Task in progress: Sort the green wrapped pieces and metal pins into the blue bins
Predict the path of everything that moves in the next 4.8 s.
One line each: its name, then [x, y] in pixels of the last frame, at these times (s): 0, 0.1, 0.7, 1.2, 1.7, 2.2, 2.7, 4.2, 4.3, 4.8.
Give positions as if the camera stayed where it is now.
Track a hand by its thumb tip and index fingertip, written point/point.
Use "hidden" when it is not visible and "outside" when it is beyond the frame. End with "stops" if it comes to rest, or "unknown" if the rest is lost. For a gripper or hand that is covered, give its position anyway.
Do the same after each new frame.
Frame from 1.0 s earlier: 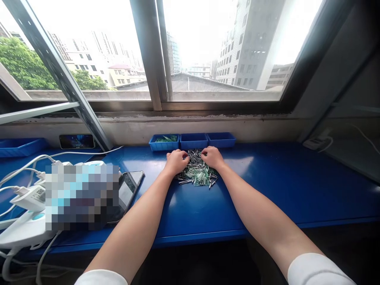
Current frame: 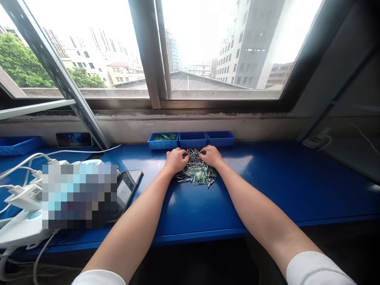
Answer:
left hand: [189, 155]/[189, 157] [189, 156]/[189, 157] [192, 153]/[193, 153] [191, 151]/[191, 148] [178, 150]/[179, 146] [189, 156]/[188, 156] [190, 157]/[192, 158] [184, 152]/[185, 153] [184, 153]/[185, 153] [190, 158]/[189, 157]
right hand: [200, 154]/[199, 154] [200, 154]/[200, 155] [196, 152]/[193, 152] [198, 148]/[197, 150] [211, 147]/[217, 136] [198, 154]/[197, 154] [194, 157]/[191, 155] [198, 149]/[201, 139] [199, 148]/[201, 138] [196, 156]/[197, 158]

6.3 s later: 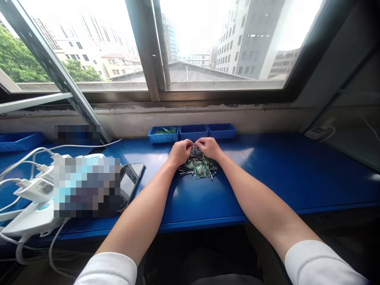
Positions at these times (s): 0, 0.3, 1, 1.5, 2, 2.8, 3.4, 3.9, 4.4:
left hand: [193, 147]/[194, 145] [192, 146]/[193, 144] [185, 144]/[184, 141] [186, 148]/[188, 148] [190, 146]/[191, 145] [193, 145]/[193, 141] [182, 144]/[184, 140] [183, 146]/[185, 144] [183, 147]/[187, 145]
right hand: [196, 143]/[193, 144] [196, 144]/[193, 144] [203, 142]/[203, 131] [199, 148]/[199, 149] [198, 144]/[199, 149] [197, 138]/[196, 142] [217, 138]/[221, 128] [207, 143]/[208, 130] [206, 141]/[205, 131]

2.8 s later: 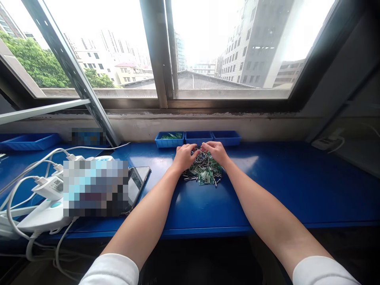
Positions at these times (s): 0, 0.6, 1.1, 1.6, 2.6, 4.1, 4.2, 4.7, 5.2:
small metal pin: hidden hidden hidden hidden hidden [197, 146] [201, 142] [210, 136] hidden
left hand: [198, 151]/[198, 147] [187, 150]/[189, 146] [188, 151]/[190, 150] [188, 153]/[191, 151] [188, 155]/[194, 155] [195, 148]/[194, 144] [191, 145]/[190, 141] [190, 149]/[192, 148] [197, 156]/[195, 155]
right hand: [202, 144]/[201, 148] [221, 145]/[225, 136] [212, 149]/[212, 136] [210, 147]/[210, 138] [198, 157]/[198, 157] [201, 146]/[199, 146] [201, 146]/[201, 143] [203, 152]/[208, 139] [199, 155]/[200, 155]

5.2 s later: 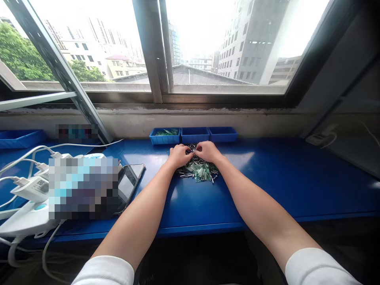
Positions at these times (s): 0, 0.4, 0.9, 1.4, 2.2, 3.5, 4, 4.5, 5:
small metal pin: hidden hidden [194, 147] [193, 145] [204, 132] hidden hidden hidden hidden
left hand: [193, 153]/[191, 151] [192, 153]/[192, 153] [192, 150]/[195, 145] [192, 145]/[193, 146] [187, 148]/[190, 145] [193, 154]/[192, 153] [192, 153]/[192, 153] [192, 147]/[193, 149] [189, 145]/[190, 147]
right hand: [196, 151]/[196, 151] [196, 154]/[195, 156] [194, 147]/[193, 149] [194, 143]/[195, 146] [202, 149]/[203, 134] [197, 152]/[199, 156] [197, 153]/[197, 156] [196, 147]/[196, 150] [195, 143]/[195, 145]

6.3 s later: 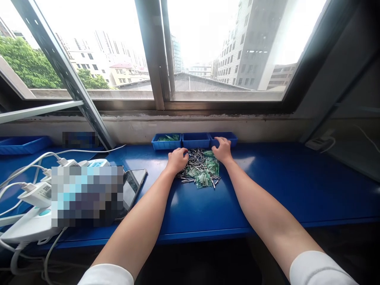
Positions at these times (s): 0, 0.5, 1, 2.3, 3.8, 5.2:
right hand: [214, 147]/[214, 139] [197, 153]/[196, 153] [196, 158]/[196, 159] [201, 148]/[199, 146] [195, 158]/[193, 156] [199, 151]/[195, 152]

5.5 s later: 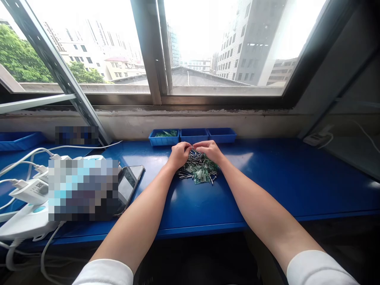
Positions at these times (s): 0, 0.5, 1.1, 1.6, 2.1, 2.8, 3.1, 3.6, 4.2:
small metal pin: [193, 147] [205, 132] hidden hidden hidden hidden hidden hidden hidden
small metal pin: hidden hidden hidden hidden hidden [191, 150] [189, 142] [188, 140] [192, 143]
left hand: [191, 147]/[192, 147] [181, 148]/[183, 144] [185, 150]/[186, 149] [192, 153]/[190, 153] [191, 154]/[191, 155] [191, 152]/[192, 150] [190, 142]/[189, 141] [189, 140]/[187, 139] [191, 145]/[190, 143]
right hand: [196, 149]/[192, 146] [205, 148]/[205, 133] [201, 147]/[205, 135] [201, 147]/[205, 136] [193, 155]/[190, 154] [194, 155]/[192, 153] [189, 154]/[187, 152] [190, 148]/[190, 151] [196, 143]/[193, 143]

